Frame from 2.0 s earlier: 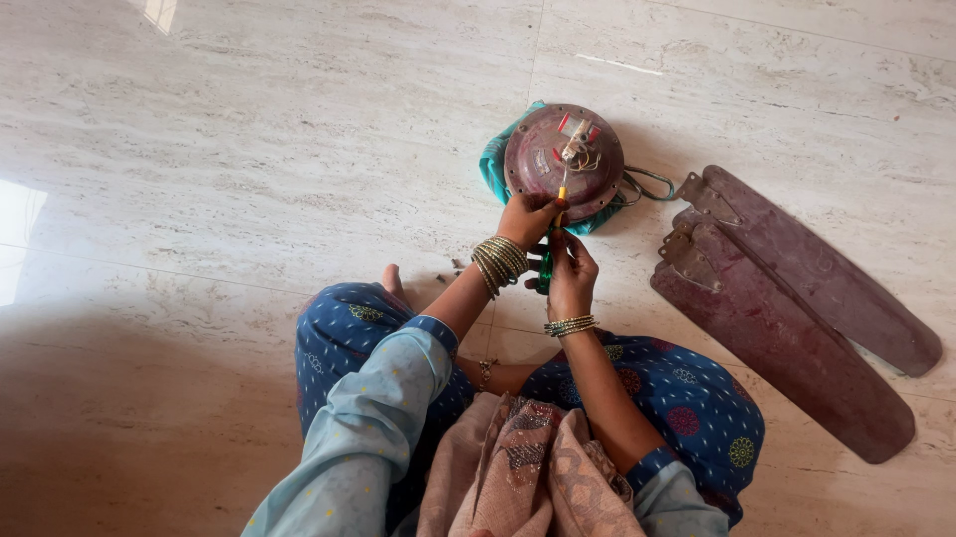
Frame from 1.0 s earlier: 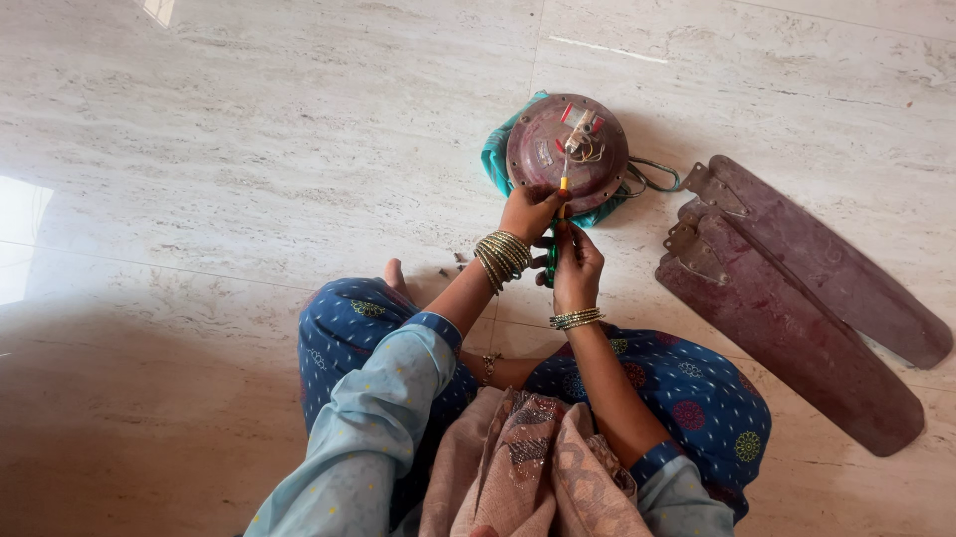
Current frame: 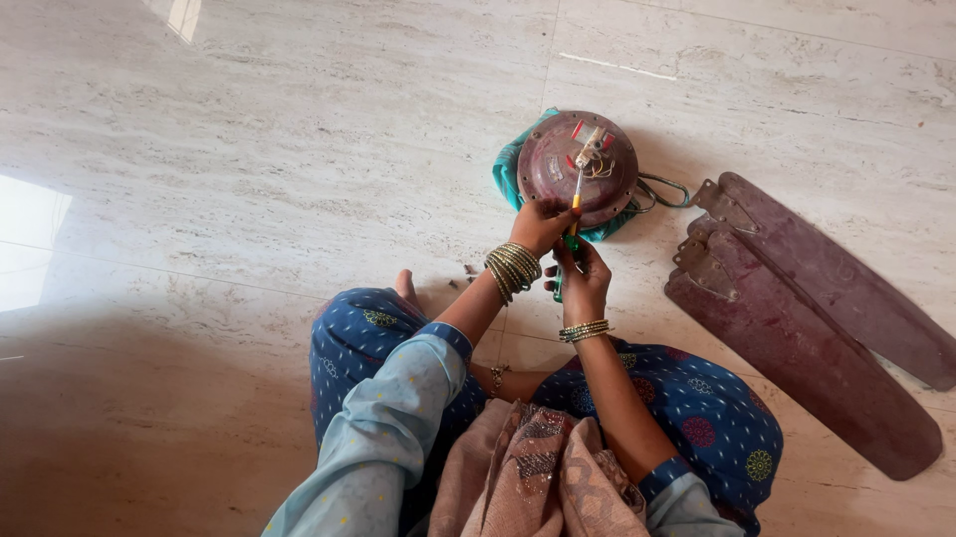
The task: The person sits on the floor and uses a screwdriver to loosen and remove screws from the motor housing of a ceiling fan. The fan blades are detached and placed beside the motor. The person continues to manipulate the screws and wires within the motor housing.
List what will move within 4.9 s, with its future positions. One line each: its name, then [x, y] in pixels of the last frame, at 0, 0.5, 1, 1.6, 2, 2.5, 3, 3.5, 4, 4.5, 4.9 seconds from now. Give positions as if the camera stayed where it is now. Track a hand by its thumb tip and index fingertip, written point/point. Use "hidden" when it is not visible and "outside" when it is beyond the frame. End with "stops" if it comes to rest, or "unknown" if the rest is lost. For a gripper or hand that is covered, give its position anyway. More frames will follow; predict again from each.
green and yellow screwdriver: [574, 225] [583, 223] [591, 227] [597, 224] [601, 227] [590, 230] stops
left hand: [577, 212]/[574, 215] [562, 195]/[562, 194] [530, 184]/[508, 168] [534, 188]/[532, 196] [559, 224]/[560, 236] [575, 208]/[584, 206] stops
right hand: [560, 242]/[560, 237] [573, 239]/[572, 235] [585, 236]/[582, 237] [590, 236]/[587, 234] [587, 239]/[593, 234] [584, 246]/[586, 236] [581, 246]/[583, 233] stops

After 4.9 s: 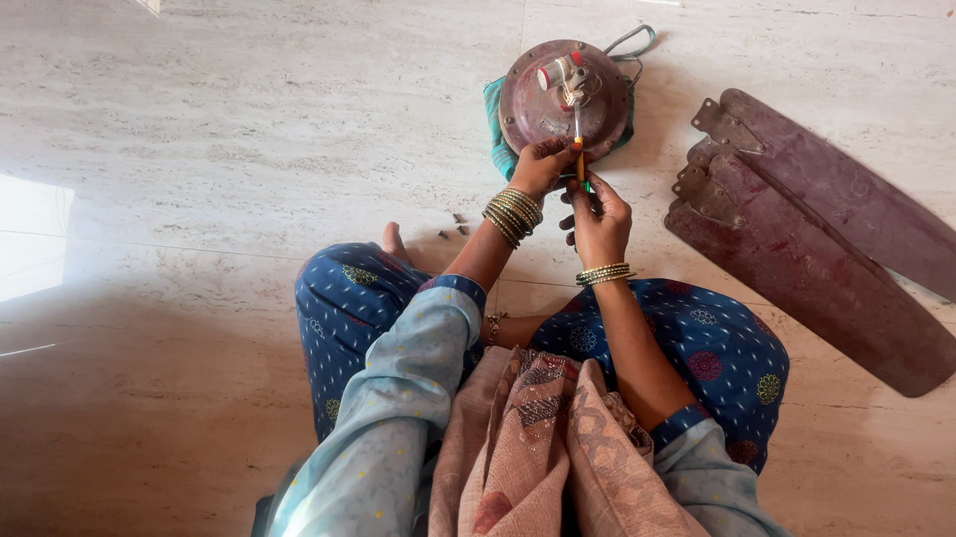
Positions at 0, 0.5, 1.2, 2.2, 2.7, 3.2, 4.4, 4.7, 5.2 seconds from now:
right hand: [572, 185]/[576, 169] [571, 184]/[577, 167] [575, 191]/[595, 166] [577, 197]/[595, 173] [574, 190]/[588, 168] [573, 187]/[587, 181] [582, 185]/[591, 175] [577, 185]/[588, 184] [584, 179]/[589, 173]

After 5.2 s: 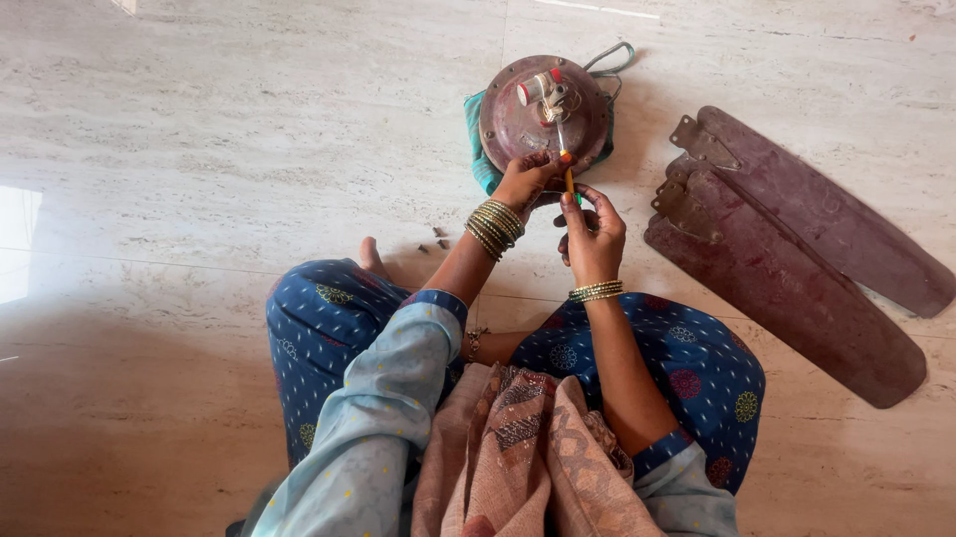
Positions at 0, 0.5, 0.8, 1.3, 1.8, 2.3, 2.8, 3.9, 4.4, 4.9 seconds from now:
green and yellow screwdriver: [569, 180] [568, 183] [566, 182] [569, 181] [564, 178] [568, 184] [564, 184] [563, 184] [564, 183] [606, 205]
left hand: [562, 160]/[569, 161] [562, 162]/[571, 161] [559, 162]/[568, 159] [562, 159]/[573, 158] [558, 156]/[566, 159] [560, 161]/[567, 165] [558, 161]/[565, 166] [556, 161]/[563, 166] [560, 161]/[565, 164] [538, 181]/[529, 158]
right hand: [564, 196]/[569, 189] [561, 197]/[566, 191] [563, 196]/[564, 191] [564, 195]/[565, 190] [569, 188]/[559, 193] [556, 203]/[569, 184] [560, 212]/[575, 186] [555, 199]/[569, 183] [553, 201]/[559, 191] [591, 206]/[594, 204]

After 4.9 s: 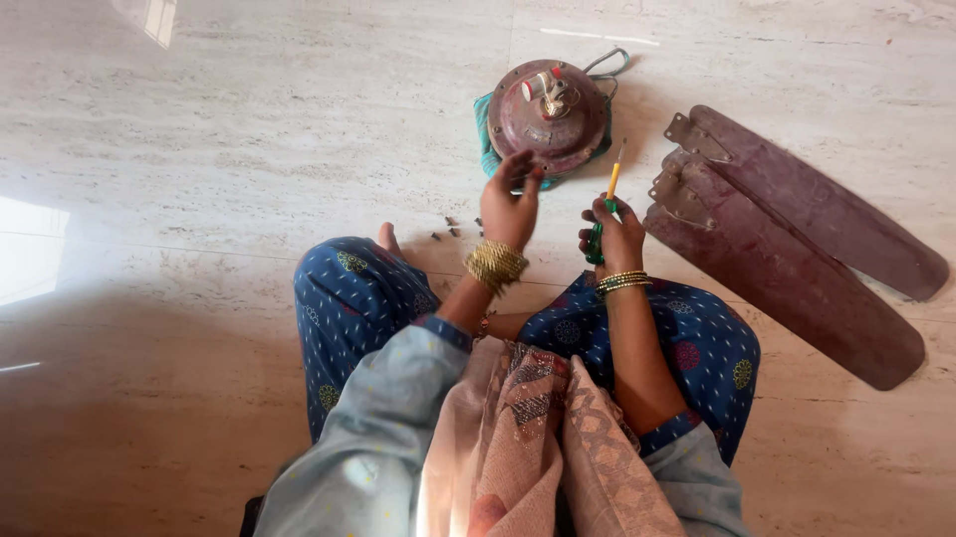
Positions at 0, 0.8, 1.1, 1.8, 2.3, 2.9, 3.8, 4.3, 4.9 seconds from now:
green and yellow screwdriver: [609, 198] [614, 211] [613, 206] [634, 181] [641, 166] [666, 176] [585, 169] [577, 163] [575, 160]
left hand: [547, 169]/[540, 151] outside unknown
right hand: [595, 198]/[598, 198] [610, 213]/[605, 212] [613, 207]/[610, 204] [628, 192]/[630, 179] [629, 183]/[648, 164] [669, 184]/[661, 181] [579, 198]/[590, 178] [571, 189]/[585, 172] [568, 186]/[582, 170]

